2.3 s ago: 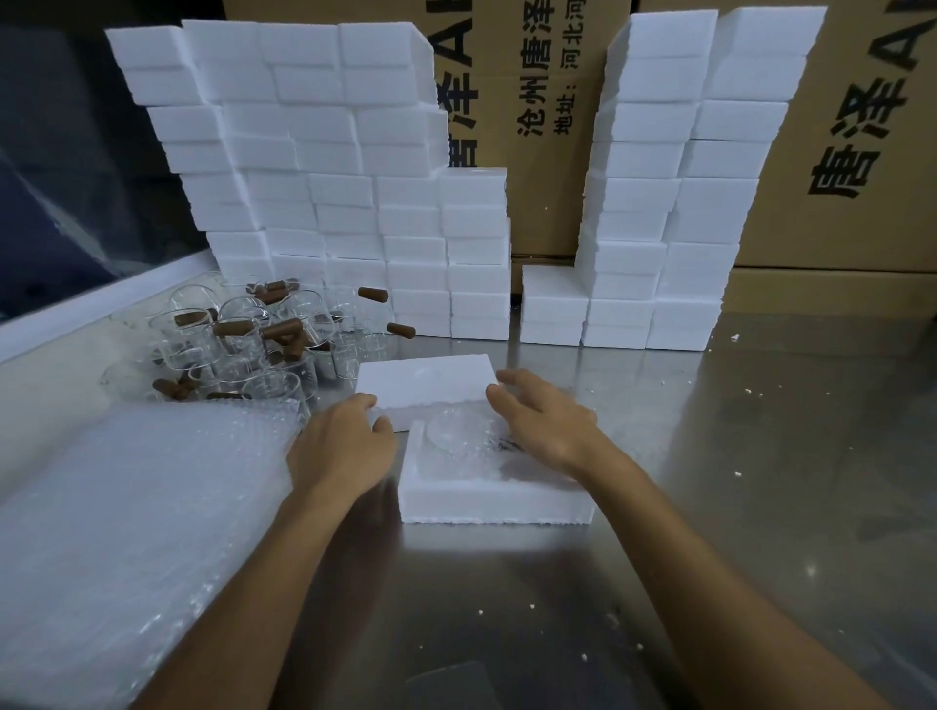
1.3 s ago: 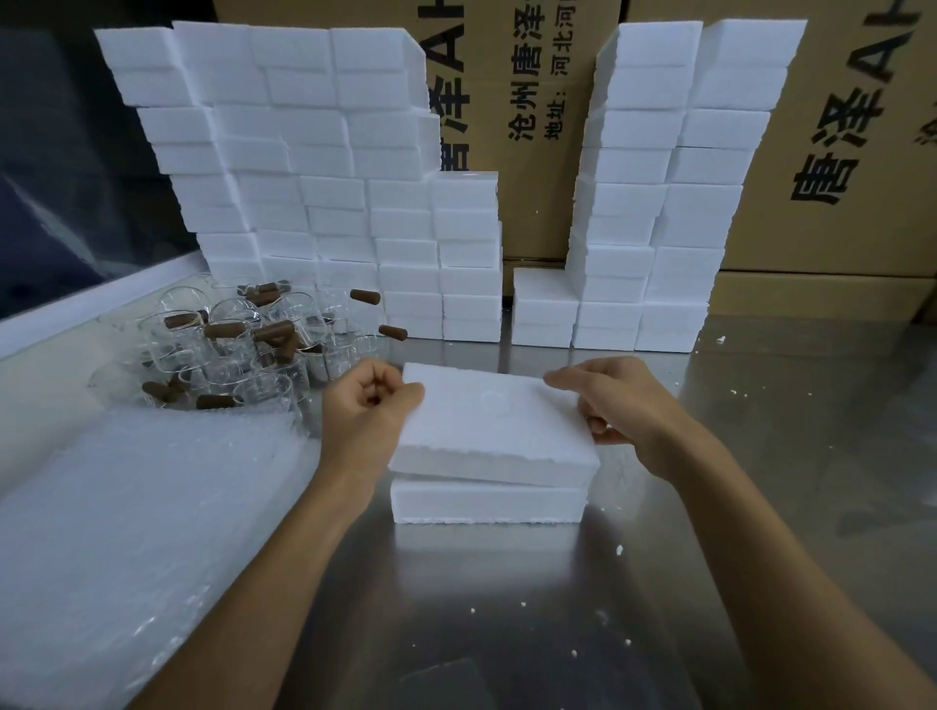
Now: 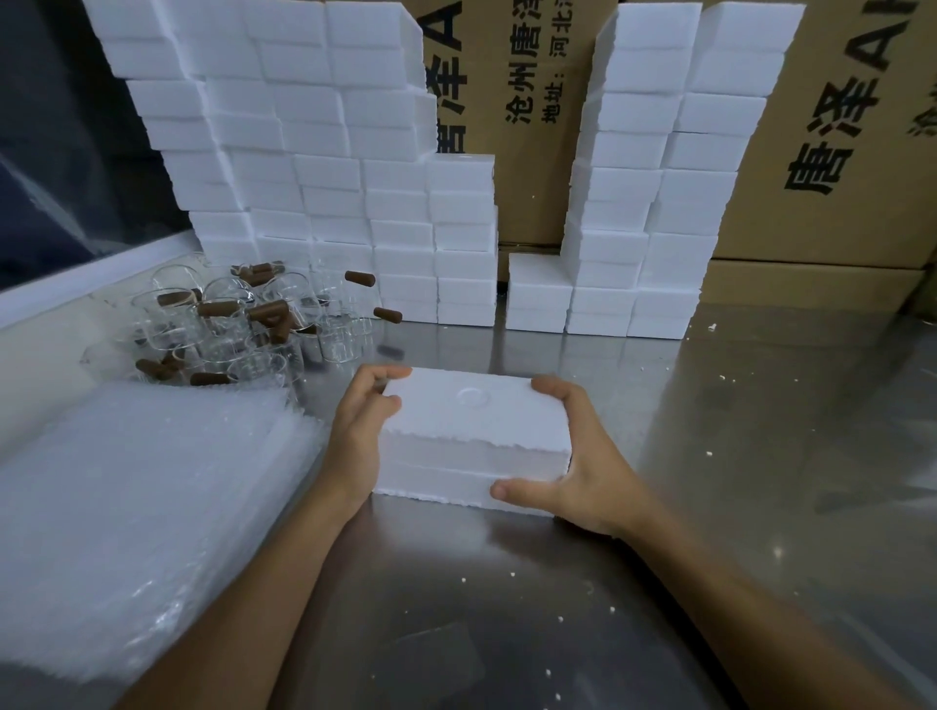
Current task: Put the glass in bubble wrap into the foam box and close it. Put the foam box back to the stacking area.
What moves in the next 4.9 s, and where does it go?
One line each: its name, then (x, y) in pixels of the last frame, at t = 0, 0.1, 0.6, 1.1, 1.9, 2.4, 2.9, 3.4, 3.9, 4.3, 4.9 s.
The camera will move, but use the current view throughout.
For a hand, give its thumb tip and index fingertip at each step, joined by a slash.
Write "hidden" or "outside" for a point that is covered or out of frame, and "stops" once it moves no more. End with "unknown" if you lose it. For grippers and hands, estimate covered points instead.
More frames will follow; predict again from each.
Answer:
white foam box lid: (476, 417) (474, 417) (480, 414) (477, 394) (474, 383) (504, 356) (536, 237) (529, 213) (545, 229) stops
white foam box base: (466, 485) (463, 486) (471, 485) (462, 460) (484, 454) (488, 416) (525, 283) (518, 263) (538, 270) stops
white foam box lid: (461, 173) (461, 173) (461, 173) (461, 173) (461, 173) (461, 173) (461, 173) (461, 173) (451, 170) (470, 142) (513, 319)
white foam box base: (463, 208) (463, 208) (463, 208) (463, 208) (463, 208) (463, 208) (463, 208) (463, 208) (450, 207) (462, 176) (492, 359)
left hand: (395, 400)/(412, 379) (393, 398)/(411, 377) (434, 419)/(413, 370) (421, 418)/(412, 359) (483, 395)/(419, 362) (459, 399)/(467, 404) (475, 427)/(481, 435) (483, 438)/(484, 448) (484, 444)/(480, 453) (489, 435)/(489, 449) (434, 407)/(430, 399)
right hand: (494, 491)/(532, 386) (494, 493)/(531, 388) (507, 481)/(541, 386) (495, 491)/(531, 386) (476, 500)/(527, 382) (519, 454)/(520, 375) (533, 319)/(537, 256) (515, 282)/(536, 214) (469, 232)/(464, 157) (470, 210)/(492, 138) (539, 404)/(591, 326)

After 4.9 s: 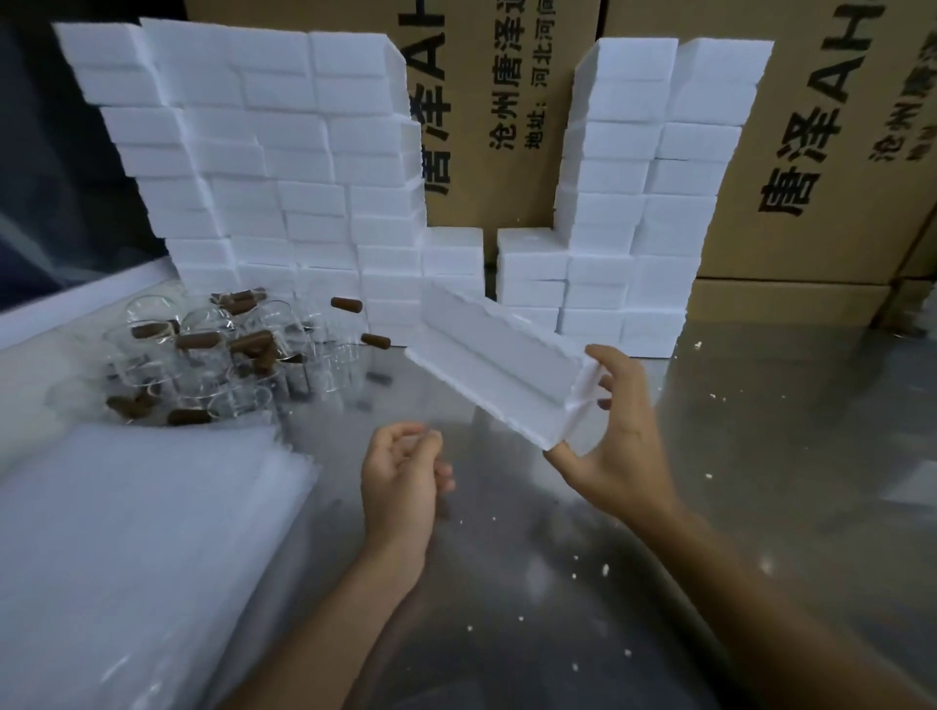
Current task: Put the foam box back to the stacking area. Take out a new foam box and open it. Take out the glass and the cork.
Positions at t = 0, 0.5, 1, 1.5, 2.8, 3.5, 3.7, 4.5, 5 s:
white foam box lid: (509, 347) (498, 403) (487, 410) (492, 421) (472, 450) (473, 451) (474, 451) (467, 456) (467, 456)
white foam box base: (489, 389) (491, 456) (484, 461) (484, 494) (485, 556) stops
left hand: (429, 440)/(425, 432) (384, 403)/(397, 393) (400, 404)/(416, 402) (413, 430)/(419, 428) (391, 430)/(366, 484) (411, 439)/(412, 438) (439, 465)/(421, 453) (440, 486)/(431, 468) (421, 457)/(423, 471)
right hand: (538, 434)/(587, 352) (545, 489)/(580, 394) (539, 486)/(549, 402) (543, 469)/(570, 390) (541, 456)/(541, 434) (527, 464)/(537, 443) (526, 464)/(536, 450) (407, 402)/(412, 386) (332, 318)/(347, 297)

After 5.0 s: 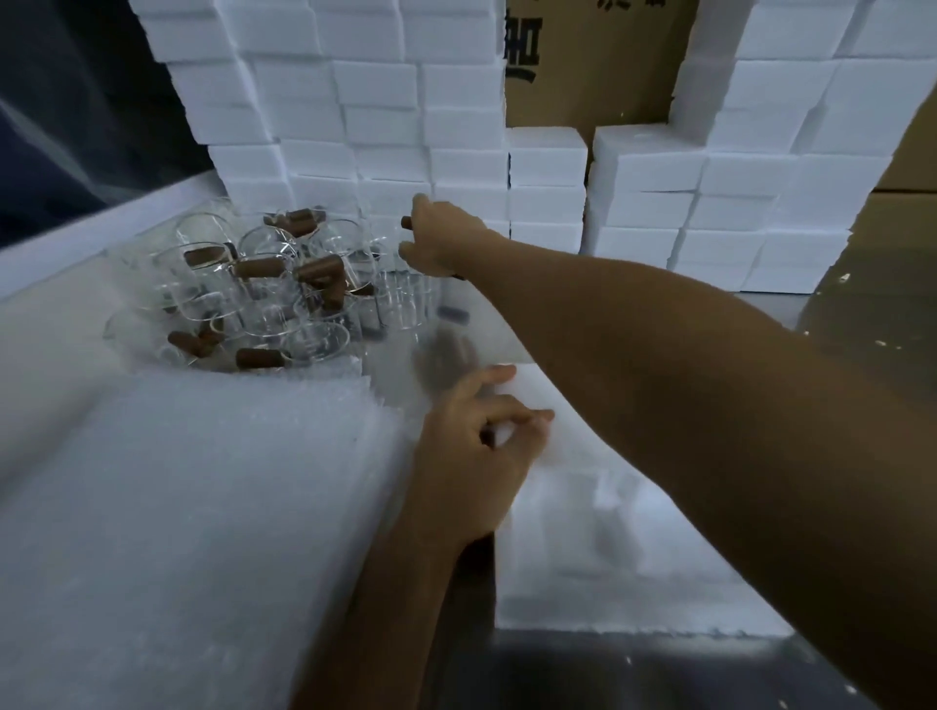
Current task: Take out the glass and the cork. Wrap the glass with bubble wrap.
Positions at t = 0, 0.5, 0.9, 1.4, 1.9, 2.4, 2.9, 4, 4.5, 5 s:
glass cup with wooden handle: (379, 243) (393, 234) (526, 239) (687, 266) (672, 327) (688, 333) (707, 351) (752, 354) (777, 347) (835, 278)
bubble wrap sheet: hidden hidden hidden hidden (144, 603) (144, 603) (236, 551) (434, 167) (521, 329) (573, 402)
left hand: (541, 417)/(544, 434) (544, 419)/(548, 435) (544, 415)/(550, 426) (552, 335)/(545, 293) (623, 235)/(631, 282) (562, 260)/(593, 319) (348, 412)/(284, 403) (463, 301)/(490, 322) (497, 363)/(480, 376) (533, 345)/(538, 375)
right hand: (406, 242)/(420, 216) (427, 216)/(437, 212) (550, 249)/(575, 310) (709, 252)/(700, 303) (677, 313)/(640, 275) (639, 424)/(682, 356) (639, 441)/(705, 371) (666, 457)/(703, 361) (676, 472)/(728, 388) (841, 136)/(666, 232)

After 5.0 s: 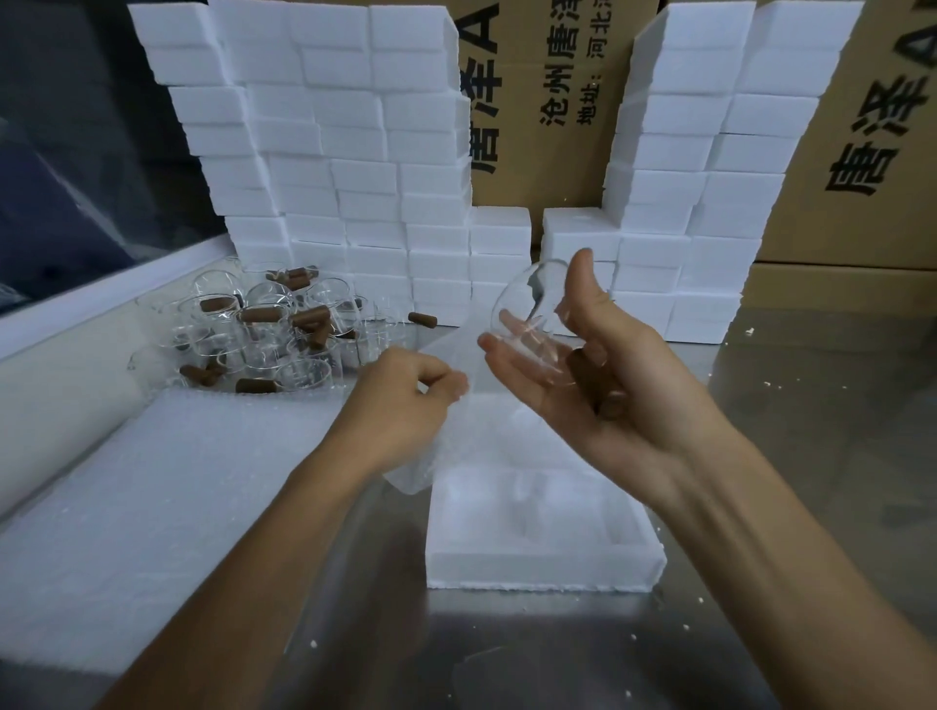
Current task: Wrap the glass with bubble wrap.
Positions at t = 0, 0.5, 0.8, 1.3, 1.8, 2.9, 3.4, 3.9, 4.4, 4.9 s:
glass cup with wooden handle: (542, 322) (498, 387) (519, 381) (529, 364) (532, 354) hidden hidden (465, 392) (425, 330) (490, 369)
bubble wrap sheet: (457, 395) (461, 365) (478, 362) (482, 344) (473, 364) hidden (544, 422) (523, 417) (496, 294) (550, 302)
left hand: (463, 373)/(468, 395) (397, 341)/(436, 349) (440, 371)/(447, 336) (462, 410)/(518, 302) (525, 442)/(598, 337) (461, 321)/(467, 312) (472, 358)/(473, 347) (477, 380)/(449, 360) (422, 309)/(417, 303) (499, 366)/(473, 337)
right hand: (575, 254)/(517, 297) (493, 331)/(484, 380) (521, 330)/(492, 349) (522, 340)/(503, 328) (534, 343)/(519, 330) unknown

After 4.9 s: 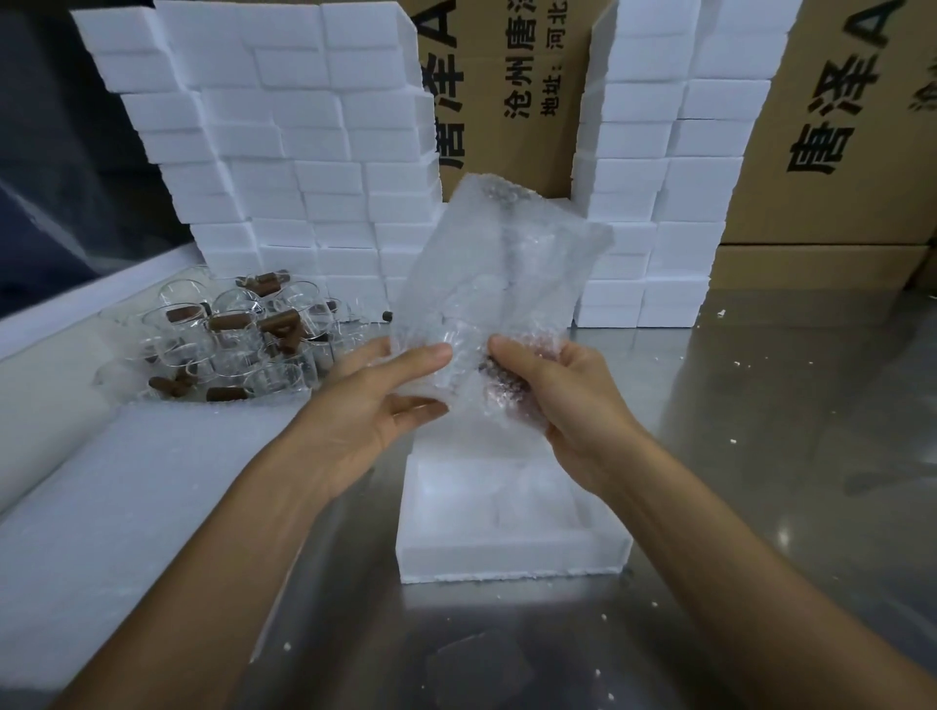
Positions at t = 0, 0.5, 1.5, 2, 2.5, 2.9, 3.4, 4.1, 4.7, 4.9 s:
glass cup with wooden handle: (454, 363) (427, 395) (429, 385) (443, 396) (468, 397) (484, 375) (490, 380) (462, 365) (450, 372) (468, 383)
bubble wrap sheet: (490, 293) (450, 327) (417, 346) (427, 359) (444, 371) (484, 357) (494, 368) (467, 358) (450, 370) (468, 380)
left hand: (458, 359)/(438, 333) (401, 326)/(421, 335) (378, 306)/(408, 313) (388, 299)/(425, 302) (355, 292)/(345, 285) (525, 404)/(497, 319) (524, 402)/(470, 423) (498, 386)/(456, 334) (496, 418)/(479, 368) (502, 410)/(466, 375)
right hand: (491, 344)/(484, 346) (465, 364)/(466, 374) (442, 370)/(445, 331) (493, 328)/(527, 410) (522, 325)/(566, 395) (547, 306)/(575, 385) (554, 302)/(572, 379) (505, 323)/(498, 344) (435, 378)/(501, 429) (429, 384)/(463, 415)

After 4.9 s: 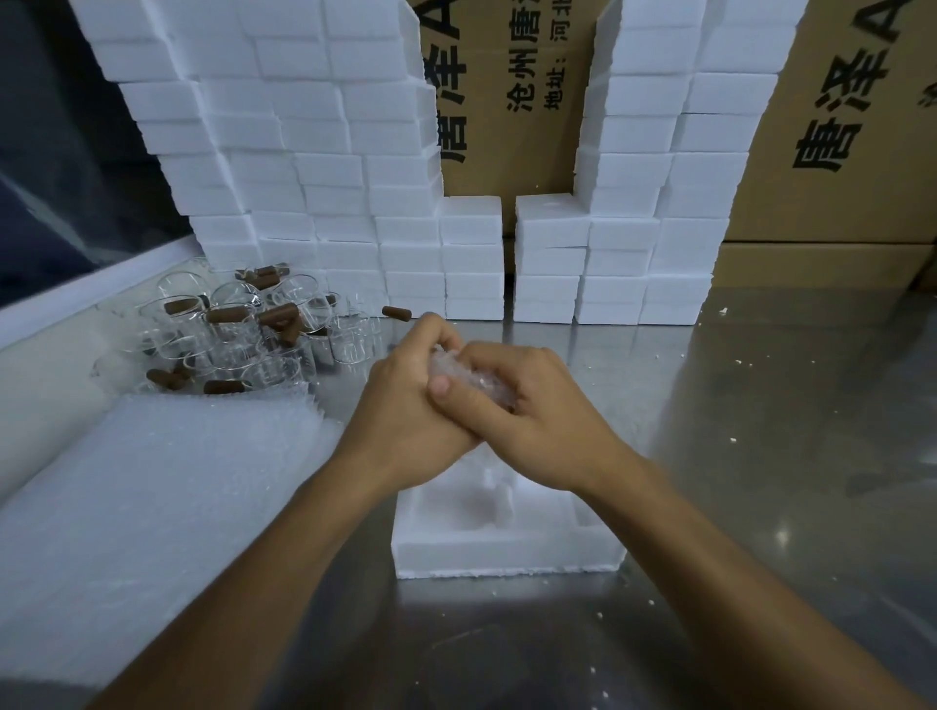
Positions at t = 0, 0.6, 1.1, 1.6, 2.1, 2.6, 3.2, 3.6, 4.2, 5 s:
white foam box base: (505, 520) (505, 520) (505, 520) (505, 520) (505, 520) (505, 520) (505, 520) (518, 503) (510, 482) (505, 479)
glass cup with wooden handle: (466, 378) (460, 399) (486, 393) (496, 399) (478, 385) (462, 371) (489, 397) (502, 402) (463, 422) (465, 437)
bubble wrap sheet: (466, 375) (460, 396) (486, 391) (496, 396) (478, 384) (462, 369) (486, 397) (499, 402) (460, 422) (462, 437)
left hand: (499, 406)/(464, 370) (459, 338)/(485, 350) (471, 373)/(494, 341) (478, 453)/(480, 362) (449, 415)/(477, 350) (429, 418)/(427, 370) (469, 479)/(463, 376) (470, 458)/(459, 423) (478, 464)/(472, 353) (473, 474)/(457, 418)
right hand: (426, 378)/(460, 410) (453, 415)/(440, 408) (487, 388)/(464, 397) (479, 457)/(483, 410) (471, 442)/(485, 367) (492, 356)/(491, 324) (524, 335)/(524, 353) (540, 334)/(539, 350) (500, 374)/(498, 380) (505, 414)/(499, 410)

